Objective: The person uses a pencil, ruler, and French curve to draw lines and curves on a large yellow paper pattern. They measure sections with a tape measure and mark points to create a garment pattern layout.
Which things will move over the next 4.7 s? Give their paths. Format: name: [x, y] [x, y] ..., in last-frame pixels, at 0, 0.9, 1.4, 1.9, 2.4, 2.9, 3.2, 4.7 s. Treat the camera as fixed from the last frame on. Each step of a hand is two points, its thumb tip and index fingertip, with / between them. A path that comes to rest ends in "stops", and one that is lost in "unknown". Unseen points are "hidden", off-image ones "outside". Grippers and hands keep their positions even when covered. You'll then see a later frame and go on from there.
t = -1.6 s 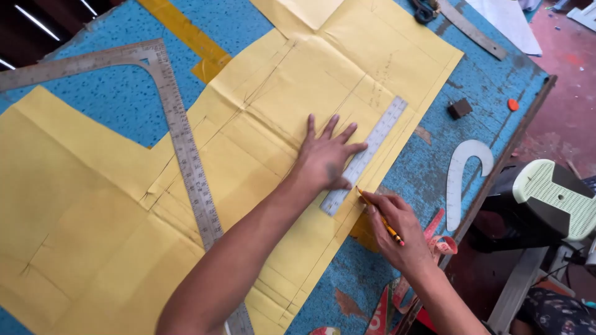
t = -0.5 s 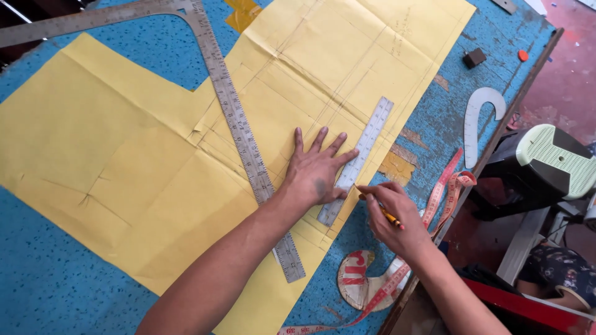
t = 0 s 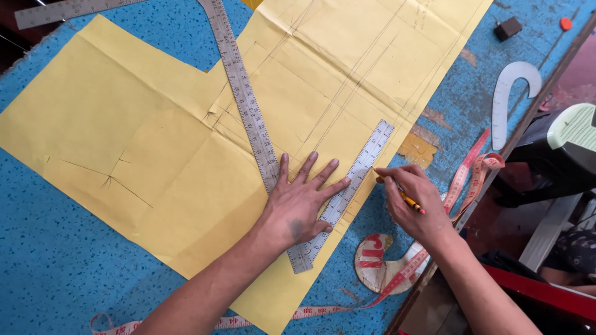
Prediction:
yellow pencil: [400, 192] [398, 326] [491, 256] [544, 216] [562, 145] [530, 8] [492, 43] outside
short straight steel ruler: [347, 190] [339, 205] [328, 236] [331, 242] [339, 242] [385, 165] [472, 43] outside
left hand: [330, 228]/[347, 180] [321, 240]/[341, 192] [340, 233]/[325, 224] [361, 230]/[357, 231] [370, 216]/[360, 208] [389, 153]/[385, 143] [472, 37]/[466, 25] outside
right hand: [387, 179]/[373, 171] [379, 310]/[351, 289] unknown

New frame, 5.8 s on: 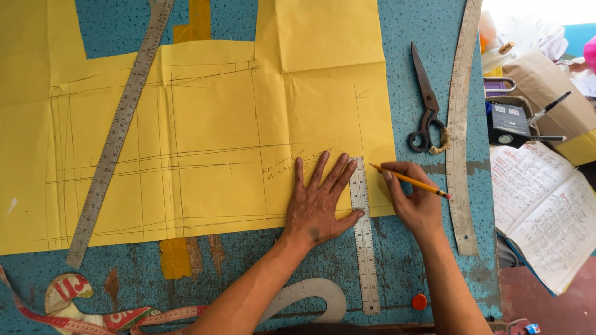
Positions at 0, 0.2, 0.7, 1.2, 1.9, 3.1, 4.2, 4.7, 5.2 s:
yellow pencil: [410, 181] [403, 163] [414, 170] [434, 179] [418, 155] [406, 193] [411, 190] [413, 158] [405, 191]
short straight steel ruler: [363, 234] [364, 235] [363, 234] [380, 232] [380, 232] [334, 169] [337, 167] [339, 168] [337, 182]
left hand: [364, 212]/[356, 161] [363, 213]/[356, 160] [364, 213]/[356, 161] [378, 211]/[371, 159] [379, 210]/[371, 158] [380, 207]/[374, 171] [379, 206]/[377, 172] [378, 205]/[378, 172] [346, 209]/[339, 195]
right hand: [385, 172]/[382, 167] [379, 157]/[374, 155] [397, 160]/[390, 162] [411, 168]/[403, 161] [392, 150]/[382, 153] [396, 181]/[390, 167] [402, 176]/[395, 161] [396, 154]/[391, 154] [386, 191]/[399, 178]

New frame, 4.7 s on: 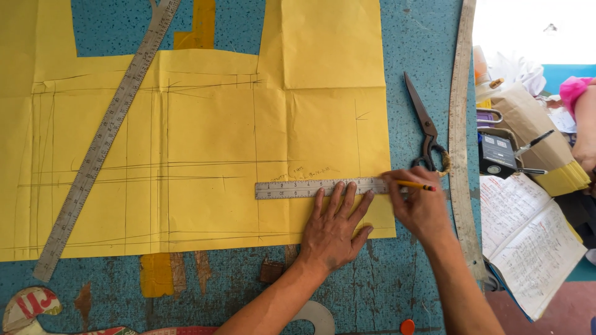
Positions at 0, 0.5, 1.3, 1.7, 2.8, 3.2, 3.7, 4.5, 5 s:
yellow pencil: [407, 183] [397, 215] [350, 269] [395, 248] [396, 221] [396, 218] [398, 227] [364, 168] [357, 158]
short straight steel ruler: [333, 188] [331, 202] [308, 184] [293, 178] [295, 178] [295, 178] [280, 140] [279, 120] [278, 120]
left hand: [371, 228]/[372, 194] [340, 231]/[334, 216] [308, 182]/[306, 166] [289, 176]/[315, 164] [296, 178]/[317, 166] [296, 179]/[318, 167] [283, 141]/[300, 121] [286, 117]/[301, 109] [285, 117]/[301, 110]
right hand: [391, 178]/[386, 178] [379, 213]/[391, 202] [329, 260]/[337, 253] [383, 235]/[388, 215] [386, 203]/[383, 190] [386, 202]/[383, 190] [382, 212]/[379, 200] [352, 155]/[351, 143] [347, 148]/[346, 135]

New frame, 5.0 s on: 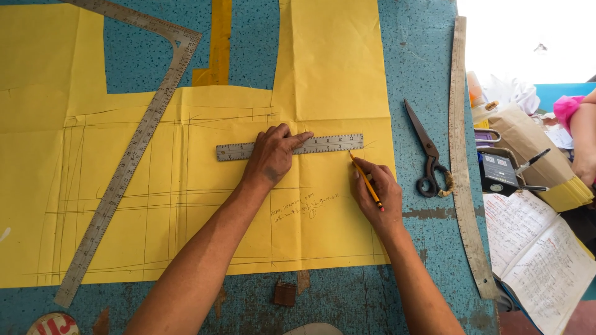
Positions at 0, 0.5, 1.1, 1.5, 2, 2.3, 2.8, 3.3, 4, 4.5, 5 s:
yellow pencil: [367, 181] [381, 177] [386, 167] [391, 163] [392, 167] [388, 169] [451, 275] [377, 179] [377, 176] [375, 178] [450, 284]
short straight steel ruler: [290, 146] [289, 146] [298, 173] [369, 199] [374, 201] [374, 200] [371, 199] [351, 200] [357, 201] stops
left hand: [296, 144]/[311, 137] [297, 142]/[310, 136] [292, 200]/[298, 151] [386, 229]/[364, 179] [395, 232]/[368, 180] [394, 232]/[368, 179] [387, 230]/[367, 178] [371, 230]/[343, 178] [377, 233]/[351, 180] stops
right hand: [357, 171]/[355, 160] [369, 167]/[366, 156] [373, 157]/[367, 153] [377, 157]/[371, 154] [380, 160]/[372, 155] [376, 159]/[369, 152] [429, 264]/[417, 243] [367, 175]/[362, 161] [368, 173]/[358, 161] [368, 175]/[358, 162] [431, 285]/[412, 277]

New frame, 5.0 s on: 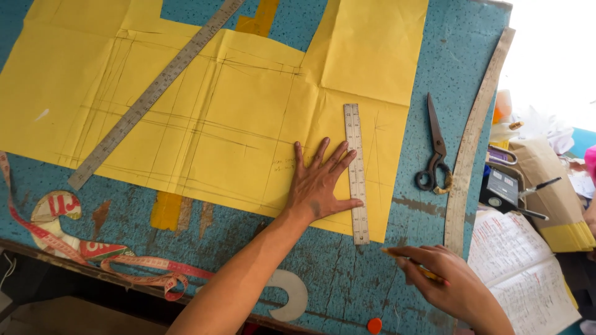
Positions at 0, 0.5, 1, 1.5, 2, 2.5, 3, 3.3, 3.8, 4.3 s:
yellow pencil: [417, 266] [320, 247] [266, 245] [255, 244] [273, 242] [374, 288] [394, 286] [404, 285] [400, 268] [404, 267]
short straight steel ruler: [357, 174] [306, 222] [260, 236] [226, 239] [235, 240] stops
L-shaped metal square ruler: [184, 58] [184, 58] [196, 47] [200, 50] [203, 55] [319, 82] [375, 202] [383, 200] stops
left hand: [361, 204]/[355, 150] [291, 205]/[280, 195] [135, 133]/[115, 124] [145, 133]/[121, 122] [163, 127]/[161, 116] [314, 215]/[320, 220] [317, 156]/[313, 133] [331, 159]/[326, 132] stops
right hand: [399, 261]/[384, 253] [310, 251]/[309, 225] [255, 255]/[257, 233] [238, 242]/[241, 218] [252, 240]/[256, 213] [345, 267]/[352, 250] [382, 291]/[408, 277] [373, 279]/[403, 260] [373, 268]/[395, 251] [376, 269]/[396, 253]

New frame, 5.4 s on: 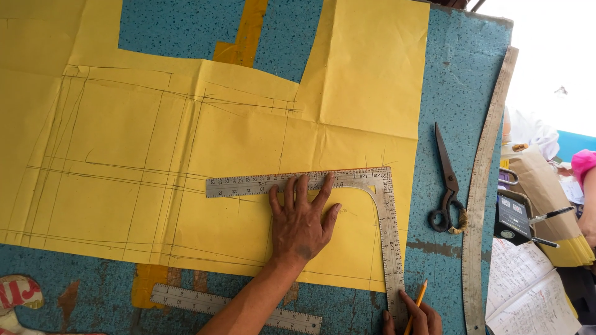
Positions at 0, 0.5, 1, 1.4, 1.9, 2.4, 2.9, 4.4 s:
yellow pencil: [416, 307] [427, 300] [406, 245] [385, 182] [403, 221] [403, 228] [410, 219] [393, 226]
right hand: [386, 310]/[406, 292] [395, 307]/[415, 288] [396, 242]/[396, 229] [373, 180]/[366, 176] [374, 237]/[385, 215] [378, 241]/[387, 222] [400, 229]/[397, 202] [376, 238]/[380, 215]

